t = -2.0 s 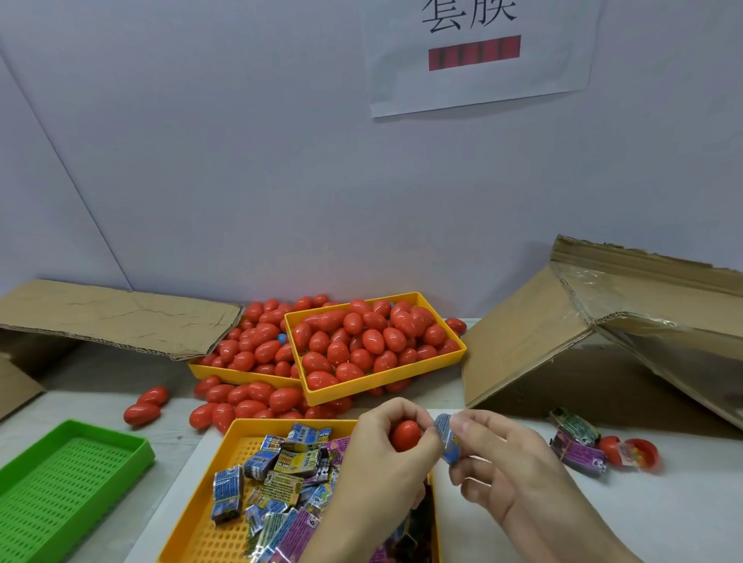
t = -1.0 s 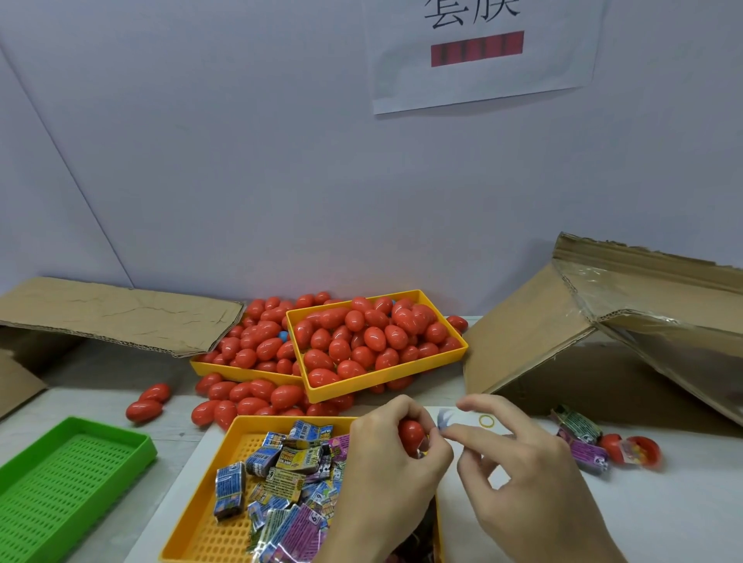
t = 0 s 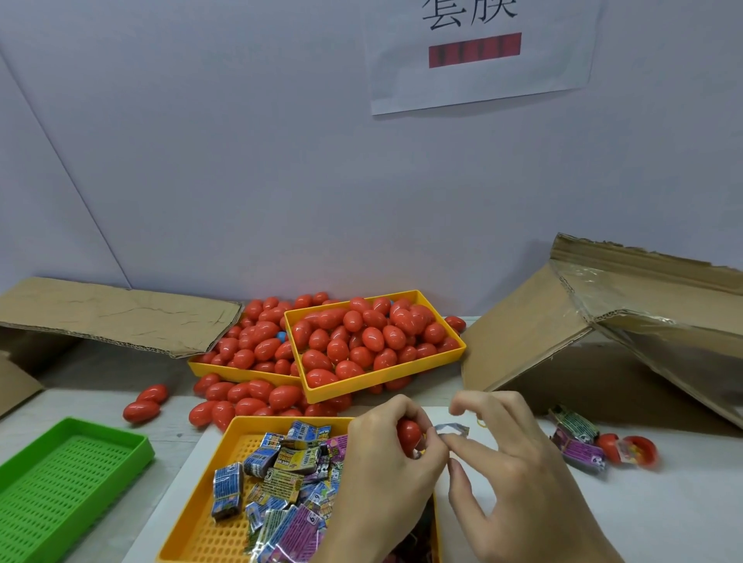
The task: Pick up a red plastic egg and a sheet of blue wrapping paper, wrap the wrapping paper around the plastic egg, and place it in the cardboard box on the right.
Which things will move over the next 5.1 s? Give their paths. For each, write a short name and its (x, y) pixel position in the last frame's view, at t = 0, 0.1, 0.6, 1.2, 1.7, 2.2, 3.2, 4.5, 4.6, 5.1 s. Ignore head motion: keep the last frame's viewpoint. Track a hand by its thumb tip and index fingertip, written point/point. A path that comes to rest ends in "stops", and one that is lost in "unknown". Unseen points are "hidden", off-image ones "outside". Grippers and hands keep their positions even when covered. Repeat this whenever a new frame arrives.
red plastic egg: (407, 434) (406, 434) (408, 416) (437, 417) (443, 419) (450, 424) (452, 425) (462, 418) (461, 419) (468, 420)
blue wrapper sleeve: (450, 431) (449, 430) (461, 417) (467, 410) (460, 414) (465, 417) (467, 419) (478, 414) (478, 416) (486, 415)
left hand: (444, 429)/(437, 441) (438, 428)/(435, 439) (417, 415)/(430, 403) (451, 420)/(452, 392) (462, 433)/(442, 390) (473, 450)/(450, 413) (471, 446)/(455, 411) (465, 432)/(463, 404) (463, 432)/(464, 403) (474, 433)/(471, 401)
right hand: (444, 468)/(437, 450) (441, 474)/(433, 450) (468, 422)/(450, 413) (479, 411)/(469, 411) (469, 427)/(463, 409) (479, 426)/(464, 395) (478, 431)/(465, 398) (479, 433)/(465, 389) (480, 434)/(464, 392) (477, 438)/(465, 381)

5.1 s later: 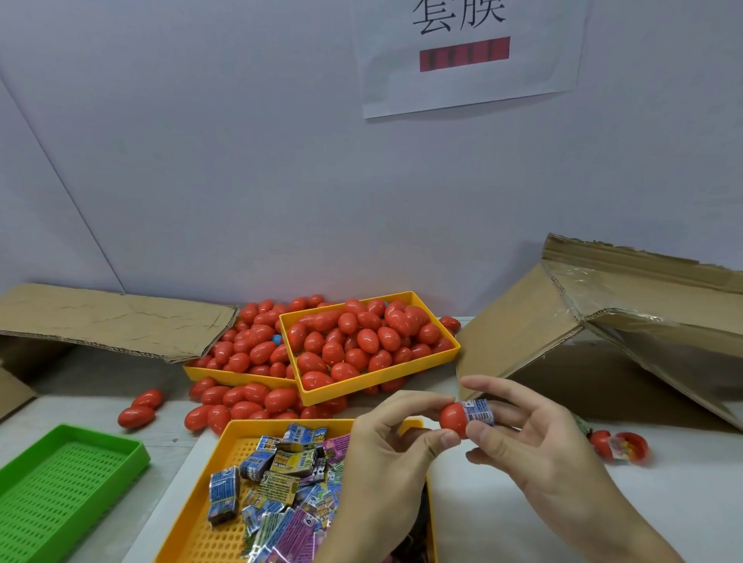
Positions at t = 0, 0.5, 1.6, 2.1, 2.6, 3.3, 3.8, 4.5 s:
red plastic egg: (461, 419) (456, 403) (441, 413) (440, 409) (442, 413) (441, 407) (431, 406) (426, 411)
blue wrapper sleeve: (478, 414) (465, 398) (434, 400) (433, 393) (434, 396) (440, 400) (429, 400) (425, 407)
left hand: (467, 432)/(464, 401) (462, 420)/(457, 395) (446, 406)/(457, 418) (434, 395)/(462, 409) (444, 399)/(470, 417) (451, 407)/(471, 413) (448, 410)/(461, 412) (436, 411)/(448, 400)
right hand: (470, 437)/(459, 381) (470, 430)/(464, 376) (431, 444)/(445, 389) (431, 445)/(450, 410) (440, 442)/(455, 412) (439, 439)/(456, 409) (439, 432)/(443, 408) (437, 441)/(444, 409)

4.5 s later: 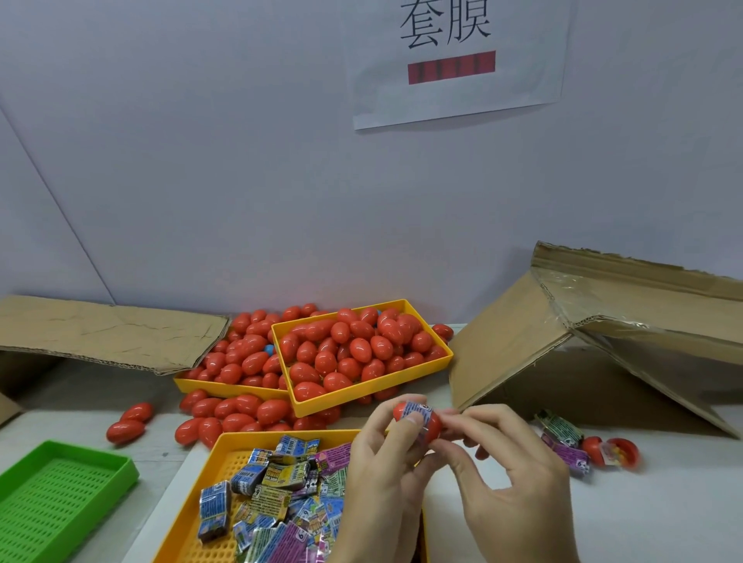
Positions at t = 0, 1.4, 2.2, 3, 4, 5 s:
red plastic egg: (418, 421) (429, 435) (432, 442) (432, 439) (440, 427) (440, 429)
blue wrapper sleeve: (417, 417) (424, 436) (431, 442) (431, 439) (435, 428) (437, 429)
left hand: (427, 421)/(439, 409) (451, 445)/(447, 405) (453, 462)/(455, 420) (461, 456)/(447, 415) (466, 447)/(453, 410) (459, 457)/(444, 413)
right hand: (429, 451)/(435, 419) (438, 445)/(441, 434) (449, 451)/(431, 431) (443, 431)/(432, 426) (451, 440)/(445, 424) (455, 434)/(454, 431)

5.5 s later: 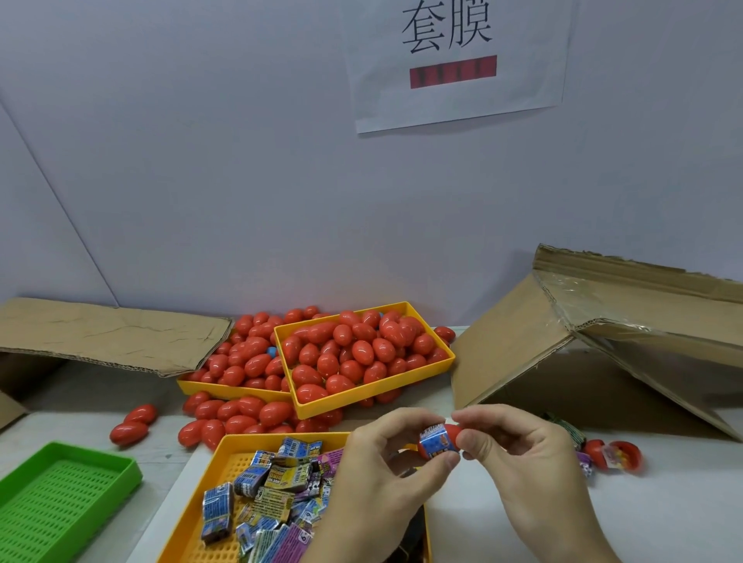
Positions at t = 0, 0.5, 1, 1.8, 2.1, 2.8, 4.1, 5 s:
blue wrapper sleeve: (437, 440) (443, 433) (446, 432) (448, 432) (448, 429) (464, 434) (449, 434) (441, 435)
left hand: (465, 459)/(454, 424) (469, 469)/(456, 423) (472, 474)/(459, 431) (471, 466)/(453, 419) (476, 463)/(450, 413) (451, 445)/(454, 425) (467, 448)/(471, 417) (432, 417)/(448, 411)

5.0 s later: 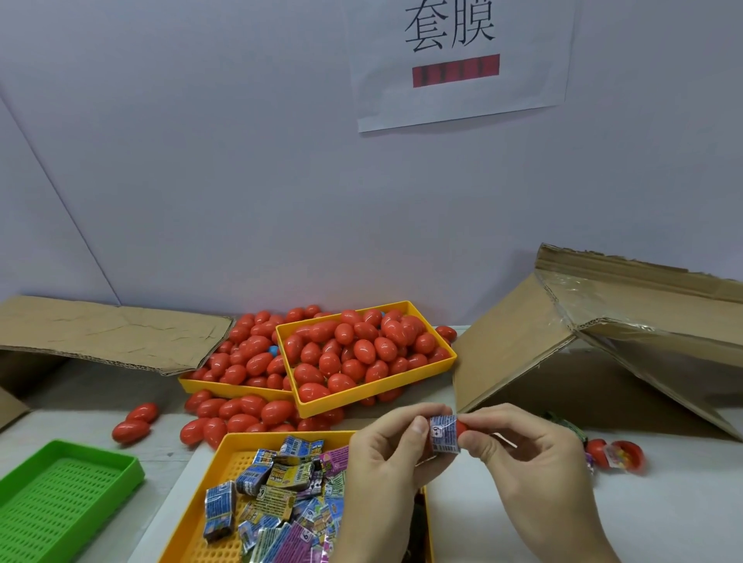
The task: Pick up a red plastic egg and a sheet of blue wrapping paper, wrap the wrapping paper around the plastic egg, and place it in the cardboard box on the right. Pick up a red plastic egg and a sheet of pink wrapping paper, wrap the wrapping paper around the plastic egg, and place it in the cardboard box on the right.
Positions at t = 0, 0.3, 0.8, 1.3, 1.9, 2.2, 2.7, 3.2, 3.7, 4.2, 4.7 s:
red plastic egg: (445, 434) (449, 429) (452, 447) (446, 422) (454, 422) (463, 425) (443, 412) (616, 294) hidden hidden hidden
blue wrapper sleeve: (443, 434) (455, 428) (463, 443) (441, 422) (451, 423) (463, 426) (444, 411) hidden hidden hidden hidden
left hand: (434, 416)/(451, 410) (440, 439)/(448, 415) (450, 455)/(455, 441) (429, 413)/(435, 395) (451, 450)/(446, 427) (488, 457)/(460, 440) (473, 454)/(444, 438) (464, 431)/(432, 419) (411, 428)/(418, 443) (373, 372)/(379, 368) (360, 356)/(369, 321)
right hand: (461, 449)/(456, 428) (455, 444)/(454, 405) (448, 456)/(443, 433) (465, 445)/(461, 404) (471, 436)/(465, 412) (484, 413)/(462, 408) (436, 414)/(434, 381) (615, 259)/(650, 250) (486, 432)/(467, 439) (464, 461)/(448, 474) (462, 458)/(445, 470)

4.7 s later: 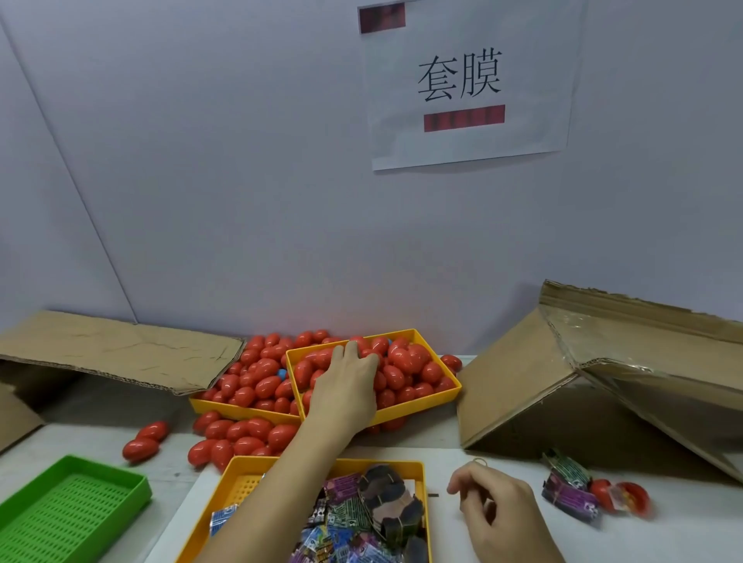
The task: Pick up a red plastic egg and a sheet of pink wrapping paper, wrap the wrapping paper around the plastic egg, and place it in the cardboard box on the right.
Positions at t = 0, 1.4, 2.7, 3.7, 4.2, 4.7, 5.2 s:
pink wrapper sleeve: (341, 488) (347, 489) (451, 477) (450, 479) (451, 473) (451, 472) (459, 473)
left hand: (367, 384)/(376, 350) (345, 467)/(341, 467) (463, 471)/(455, 482) (455, 470)/(453, 469) (445, 464)/(455, 463) (439, 455)/(447, 450) (446, 471)/(450, 474)
right hand: (464, 493)/(448, 505) (464, 482)/(470, 447) (455, 494)/(439, 480) (463, 486)/(447, 475) (454, 493)/(439, 473) (459, 494)/(450, 490) (472, 482)/(450, 472)

